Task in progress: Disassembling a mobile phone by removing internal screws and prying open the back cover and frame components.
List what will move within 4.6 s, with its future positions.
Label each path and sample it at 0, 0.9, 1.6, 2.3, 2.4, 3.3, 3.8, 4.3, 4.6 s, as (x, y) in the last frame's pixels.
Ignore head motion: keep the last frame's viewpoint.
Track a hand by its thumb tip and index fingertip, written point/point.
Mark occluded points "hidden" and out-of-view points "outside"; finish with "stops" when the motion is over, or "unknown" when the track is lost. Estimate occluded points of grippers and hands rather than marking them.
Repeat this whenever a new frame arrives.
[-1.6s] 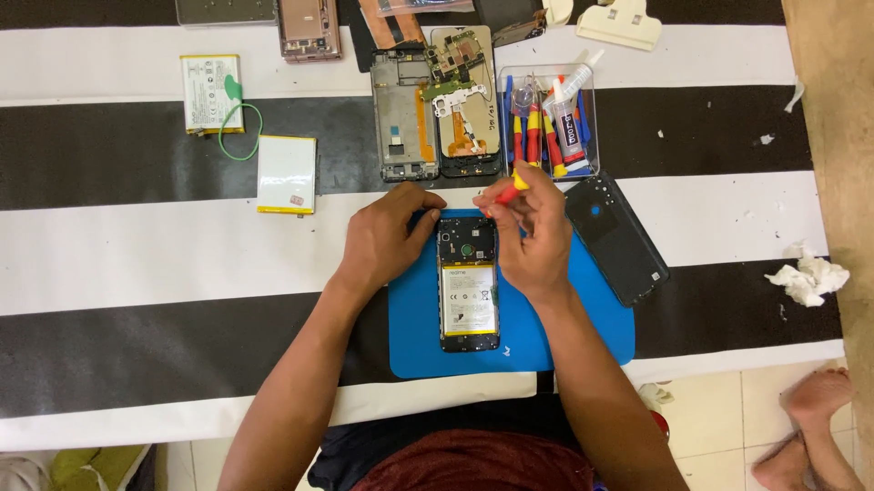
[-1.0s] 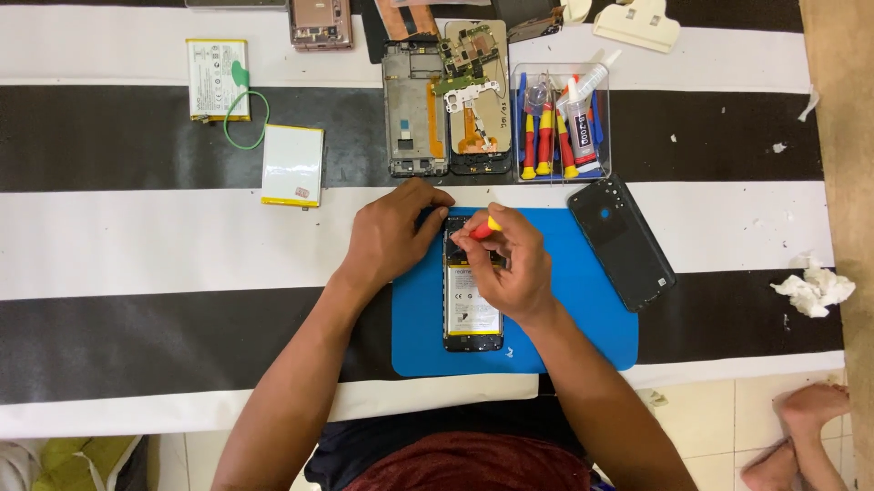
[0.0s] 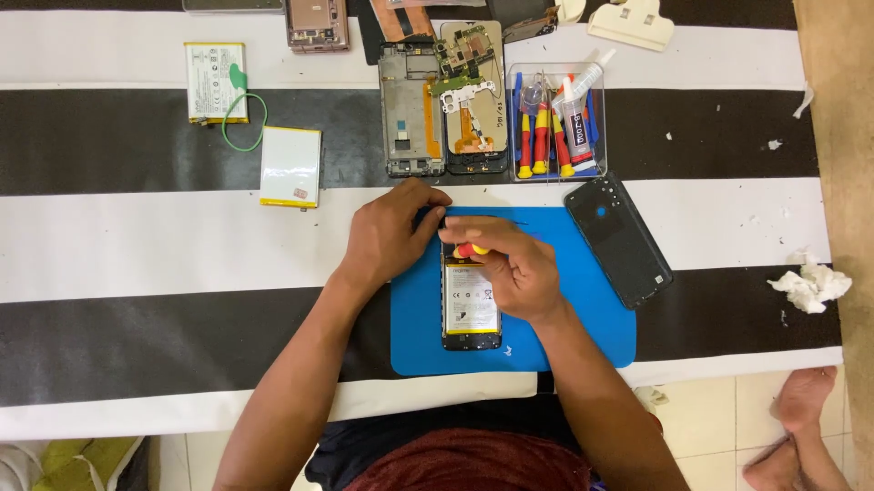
red and yellow screwdriver: (466, 251) (536, 240) (539, 240) (510, 245) (508, 245) (487, 254) (491, 247) (495, 249) (501, 234)
right hand: (468, 248)/(464, 234) (535, 242)/(564, 215) (537, 243)/(562, 218) (508, 249)/(532, 223) (507, 250)/(530, 223) (500, 251)/(489, 236) (475, 264)/(501, 231) (498, 250)/(498, 231) (492, 245)/(519, 202)

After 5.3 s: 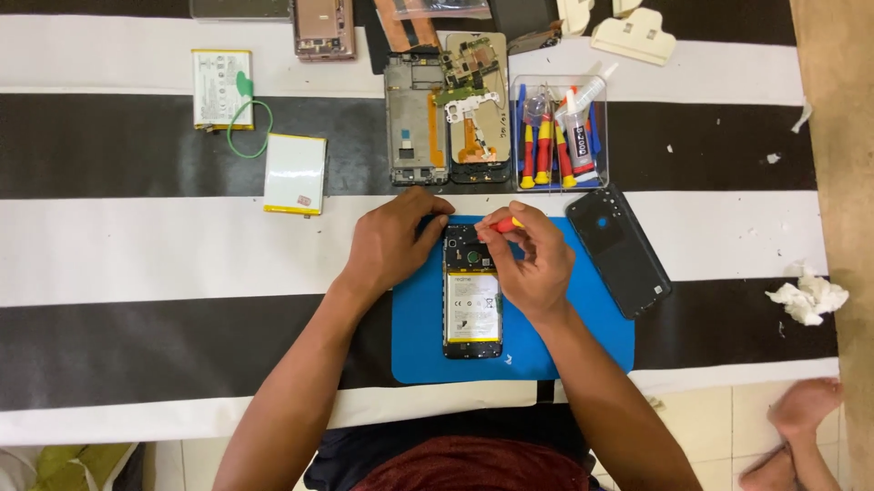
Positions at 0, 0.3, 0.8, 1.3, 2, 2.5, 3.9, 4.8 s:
red and yellow screwdriver: (501, 226) (502, 226) (528, 212) (521, 221) (531, 219) (531, 219) (539, 212) (528, 221)
right hand: (488, 231)/(516, 199) (484, 228)/(518, 198) (520, 216)/(546, 186) (501, 220)/(537, 193) (508, 217)/(552, 193) (506, 219)/(549, 194) (523, 214)/(557, 186) (514, 225)/(542, 196)

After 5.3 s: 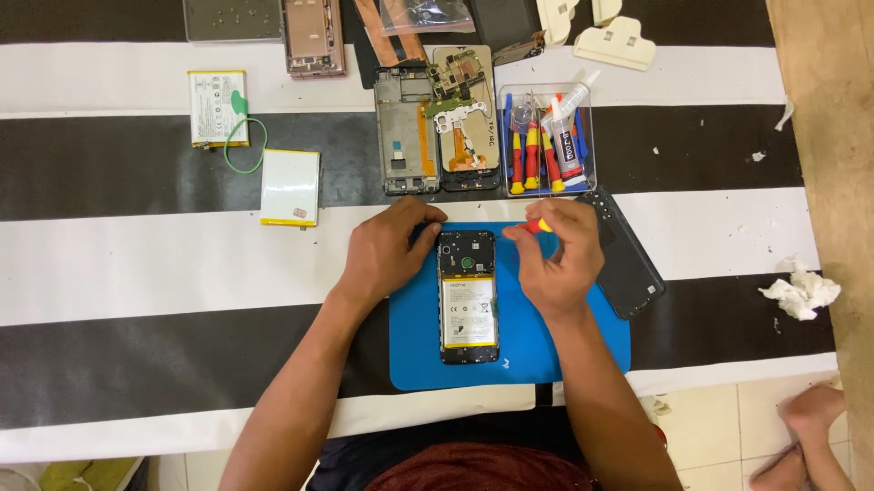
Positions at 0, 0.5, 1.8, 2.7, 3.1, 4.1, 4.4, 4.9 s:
red and yellow screwdriver: (530, 226) (518, 224) (523, 224) (516, 213) (516, 214) (508, 219) (514, 214) (504, 226)
right hand: (511, 222)/(541, 205) (519, 224)/(526, 195) (533, 227)/(537, 199) (500, 217)/(537, 182) (499, 217)/(537, 185) (519, 213)/(515, 195) (510, 215)/(525, 193) (512, 219)/(502, 209)

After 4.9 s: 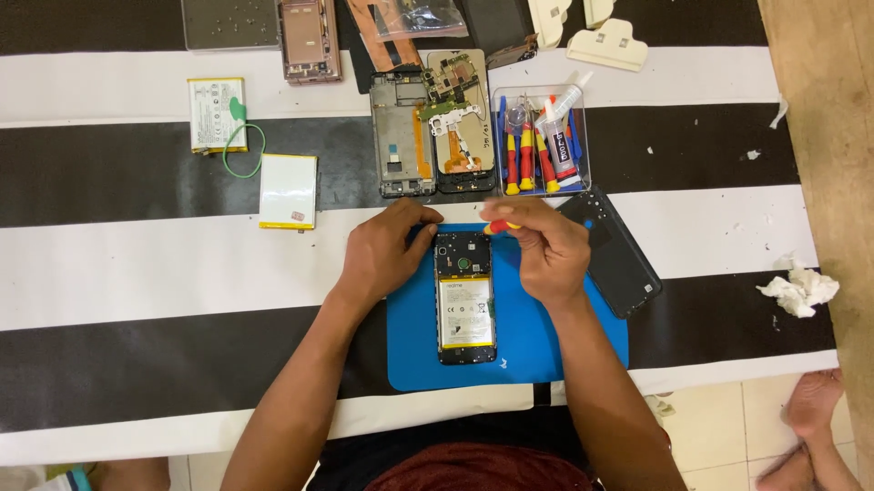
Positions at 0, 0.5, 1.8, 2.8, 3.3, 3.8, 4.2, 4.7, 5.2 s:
red and yellow screwdriver: (498, 226) (504, 216) (488, 226) (469, 233) (471, 213) (465, 219) stops
right hand: (506, 219)/(496, 209) (490, 227)/(509, 192) (477, 224)/(494, 196) (465, 231)/(461, 215) (464, 214)/(471, 191) (467, 213)/(463, 200) (463, 221)/(459, 205) (446, 229)/(466, 196) (463, 218)/(470, 196)

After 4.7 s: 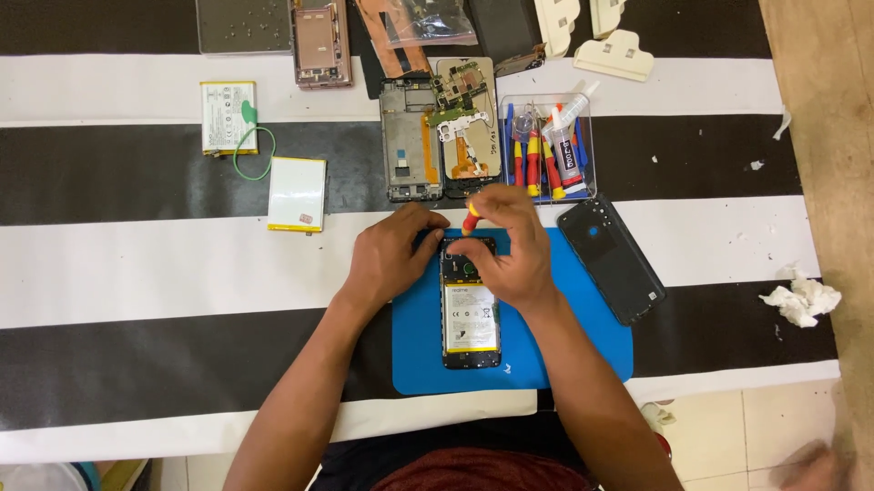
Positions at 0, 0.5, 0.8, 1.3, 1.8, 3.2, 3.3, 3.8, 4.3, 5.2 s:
right hand: (454, 233)/(475, 201) (470, 223)/(478, 202) (474, 222)/(492, 203) (479, 222)/(483, 198) (478, 218)/(492, 188) (457, 228)/(458, 206) (457, 224)/(459, 200) (454, 221)/(458, 212) (447, 235)/(463, 210) (463, 224)/(461, 211)

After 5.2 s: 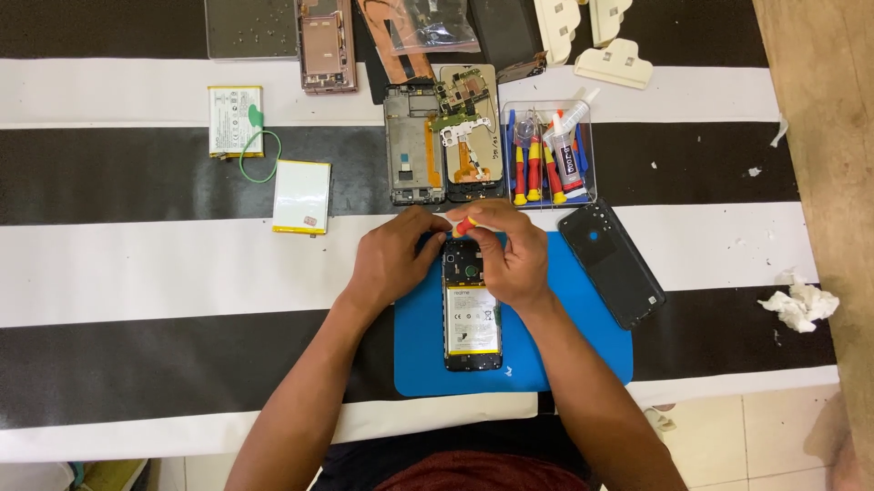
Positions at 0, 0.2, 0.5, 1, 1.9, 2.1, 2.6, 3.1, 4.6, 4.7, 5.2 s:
red and yellow screwdriver: (463, 226) (464, 225) (463, 226) (463, 226) (458, 227) (464, 230) (471, 236) (468, 236) (466, 240) (462, 245) (452, 255)
right hand: (465, 227)/(464, 214) (462, 229)/(472, 211) (455, 235)/(465, 213) (467, 227)/(468, 214) (445, 243)/(460, 214) (462, 230)/(466, 216) (468, 240)/(479, 216) (465, 240)/(475, 214) (461, 246)/(472, 226) (457, 250)/(466, 231) (451, 251)/(444, 242)

